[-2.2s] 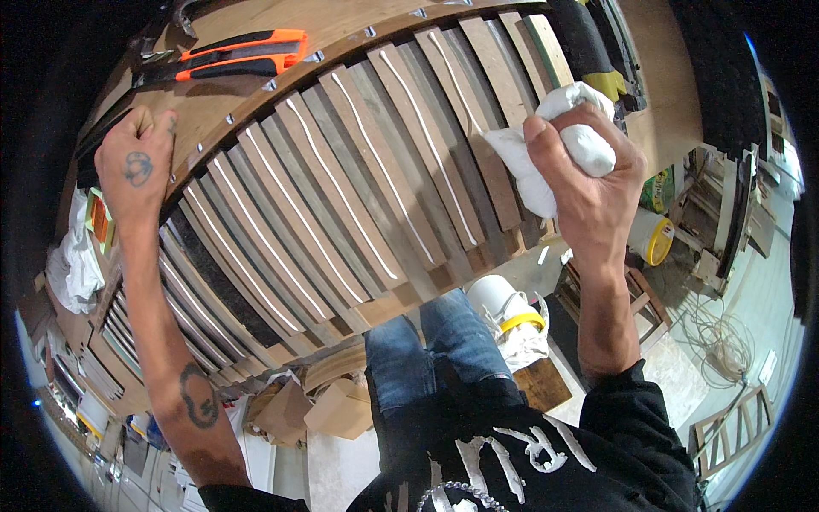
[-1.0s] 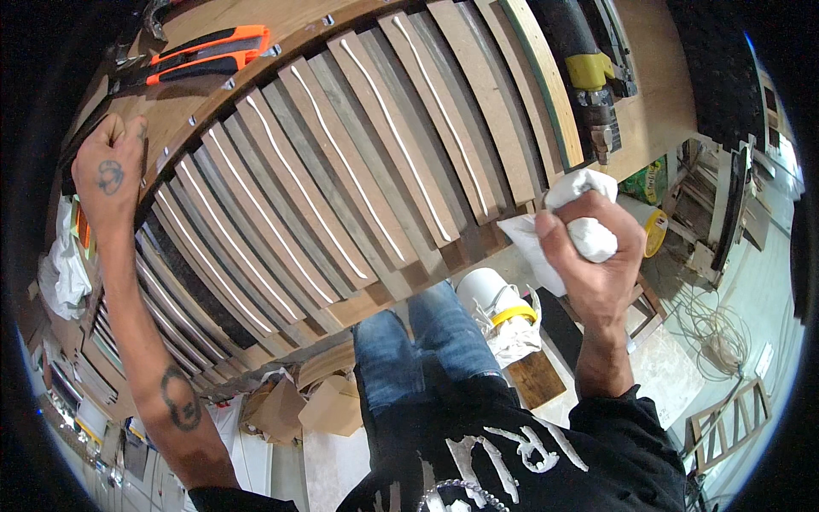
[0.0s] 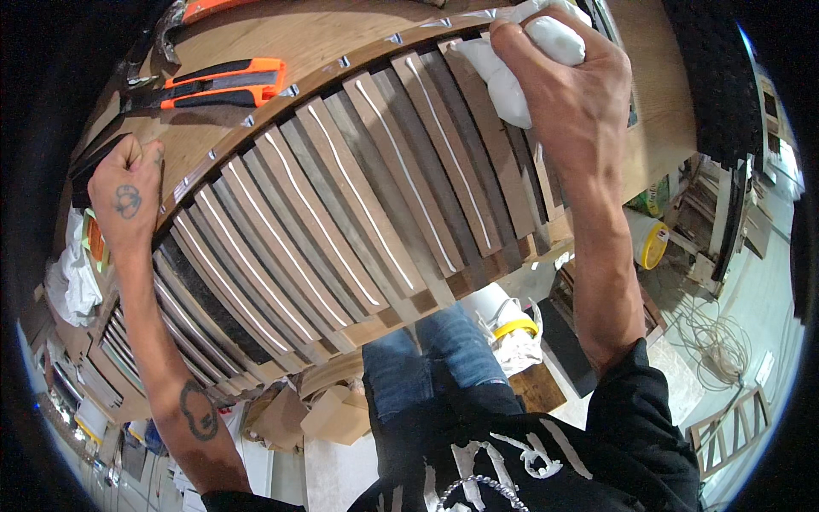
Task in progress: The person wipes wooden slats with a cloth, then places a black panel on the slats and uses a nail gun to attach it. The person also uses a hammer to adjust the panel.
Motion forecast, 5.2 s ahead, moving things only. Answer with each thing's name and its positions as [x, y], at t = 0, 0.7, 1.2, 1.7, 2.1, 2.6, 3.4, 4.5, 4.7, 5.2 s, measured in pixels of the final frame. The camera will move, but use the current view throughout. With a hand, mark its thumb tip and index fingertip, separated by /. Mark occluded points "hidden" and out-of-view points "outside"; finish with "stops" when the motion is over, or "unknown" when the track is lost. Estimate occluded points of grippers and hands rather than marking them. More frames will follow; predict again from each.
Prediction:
white plastic glue piping bag: [527, 58] [574, 141] [587, 208] [587, 237] [618, 169] [560, 52] [585, 103] [606, 229] [611, 236] [529, 190]
left hand: [153, 142]/[125, 176] [150, 140]/[122, 173] [150, 138]/[124, 170] [151, 137]/[123, 170] [153, 140]/[129, 172] [154, 142]/[130, 172] [152, 140]/[125, 171] [150, 141]/[127, 172] [151, 140]/[132, 164] [247, 325]/[250, 319]
right hand: [494, 21]/[512, 45] [544, 123]/[552, 135] [562, 195]/[570, 204] [561, 226]/[571, 233] [610, 137]/[606, 142] [533, 19]/[547, 38] [553, 85]/[563, 86] [586, 213]/[595, 213] [597, 223]/[601, 231] [604, 124]/[510, 129]

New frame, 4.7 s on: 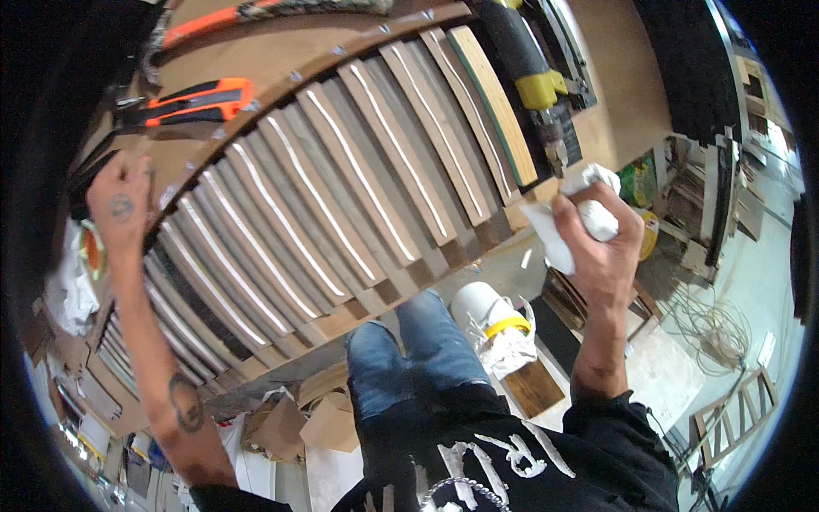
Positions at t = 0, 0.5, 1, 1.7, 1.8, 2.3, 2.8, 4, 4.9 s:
white plastic glue piping bag: [576, 218] [473, 176] [112, 176] [59, 240] stops
left hand: [144, 155]/[128, 177] [228, 315]/[232, 312] [275, 403]/[278, 399] [263, 397]/[272, 399] [267, 395]/[275, 398] [279, 392]/[285, 395] [282, 389]/[290, 391] [294, 394]/[303, 395] [289, 396]/[300, 398]
right hand: [558, 205]/[565, 213] [515, 96]/[434, 117] [56, 165]/[63, 206] [420, 296]/[434, 248] [412, 298]/[434, 249] [409, 287]/[419, 236] [445, 269]/[451, 220] [461, 227]/[434, 183] [449, 174]/[412, 124]

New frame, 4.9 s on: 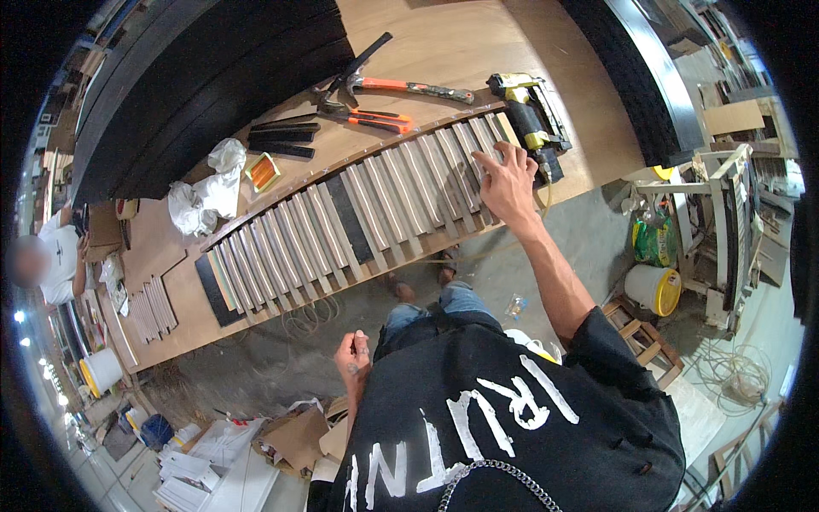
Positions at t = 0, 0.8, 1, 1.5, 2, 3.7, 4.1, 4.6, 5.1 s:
left hand: [359, 331]/[365, 340] [361, 330]/[366, 340] [361, 329]/[366, 338] [356, 336]/[363, 345] [358, 333]/[364, 342] [352, 335]/[361, 344] [350, 336]/[359, 344] [337, 353]/[344, 361] [241, 342]/[248, 343]
right hand: [494, 179]/[478, 153] [500, 193]/[485, 177] [499, 203]/[486, 186] [478, 181]/[462, 160] [487, 200]/[471, 185] [463, 231]/[445, 219] [449, 237]/[430, 223] [327, 224]/[315, 189] [225, 206]/[214, 175]

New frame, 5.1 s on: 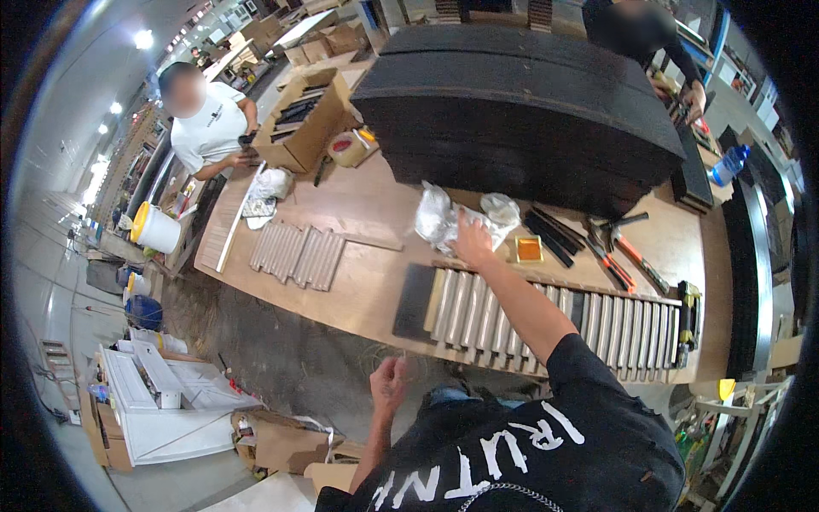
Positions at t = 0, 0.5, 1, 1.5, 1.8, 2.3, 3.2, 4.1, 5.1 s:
crumpled white cloth: [448, 223] [428, 217] [475, 259] [481, 325] [468, 296] [431, 287] [457, 226] [442, 200] [442, 200]
long black wooden panel: [518, 100] [518, 100] [518, 100] [518, 100] [518, 100] [518, 100] [518, 100] [522, 112] [546, 401]
left hand: [407, 359]/[404, 362] [388, 212]/[414, 195] [437, 240]/[462, 234] [451, 272]/[479, 293] [441, 253]/[451, 269] [381, 263]/[406, 261] [452, 196]/[450, 201] [491, 128]/[489, 128] [423, 393]/[428, 385]
right hand: [459, 242]/[467, 211] [438, 231]/[447, 174] [484, 306]/[483, 294] [486, 357]/[477, 367] [487, 339]/[468, 324] [441, 332]/[430, 315] [492, 321]/[507, 301] [621, 252]/[598, 250] [626, 429]/[617, 423]

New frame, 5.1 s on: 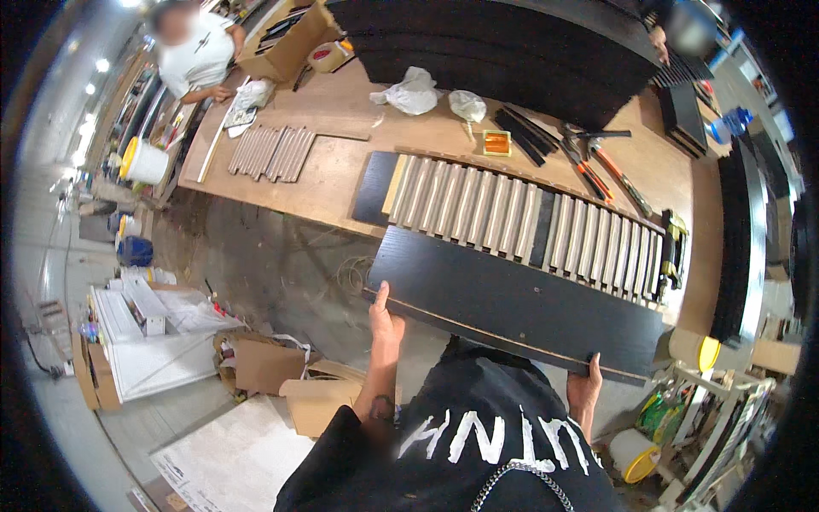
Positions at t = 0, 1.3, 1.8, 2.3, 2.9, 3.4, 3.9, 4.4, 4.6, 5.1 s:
long black wooden panel: [514, 307] [524, 297] [515, 301] [530, 269] [532, 220] [547, 229] [544, 231] [538, 231] [538, 233] [533, 229]
left hand: [383, 283]/[390, 278] [381, 290]/[389, 292] [389, 290]/[391, 298] [394, 263]/[396, 263] [409, 210]/[407, 219] [398, 215]/[405, 215] [393, 213]/[401, 214] [395, 214]/[403, 227] [397, 213]/[398, 241] [405, 189]/[396, 190]
right hand: [601, 356]/[592, 346] [600, 339]/[584, 332] [606, 342]/[597, 334] [624, 332]/[618, 323] [626, 274]/[623, 267] [621, 274]/[610, 277] [615, 277]/[605, 272] [614, 272]/[595, 279] [613, 272]/[593, 298] [634, 260]/[634, 272]

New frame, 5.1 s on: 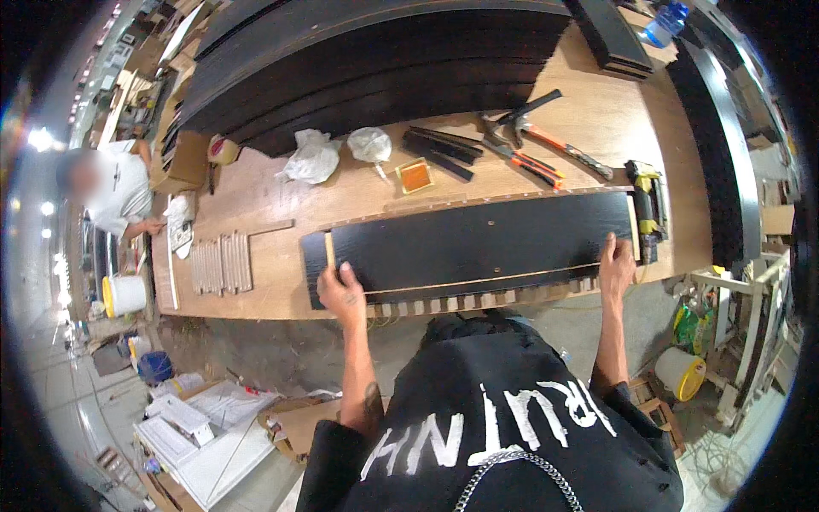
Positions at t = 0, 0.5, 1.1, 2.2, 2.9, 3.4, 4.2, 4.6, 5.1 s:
long black wooden panel: [486, 248] [485, 261] [485, 275] [483, 246] stops
orange-handled claw hammer: [561, 147] [561, 147] [561, 147] [587, 145] [628, 235] [594, 240] [465, 248] [404, 267] [444, 304]
left hand: [344, 265]/[339, 266] [357, 254]/[333, 248] [430, 230]/[407, 205] [521, 222]/[520, 197] [556, 216]/[548, 188] [424, 238]/[423, 211] [361, 241]/[358, 218] stops
right hand: [606, 237]/[610, 246] [612, 215]/[628, 200] [532, 186]/[539, 157] [588, 153]/[589, 150] [619, 233]/[623, 234] [584, 232]/[592, 240] [459, 247]/[474, 250] [401, 270]/[416, 271] [443, 303]/[456, 305]

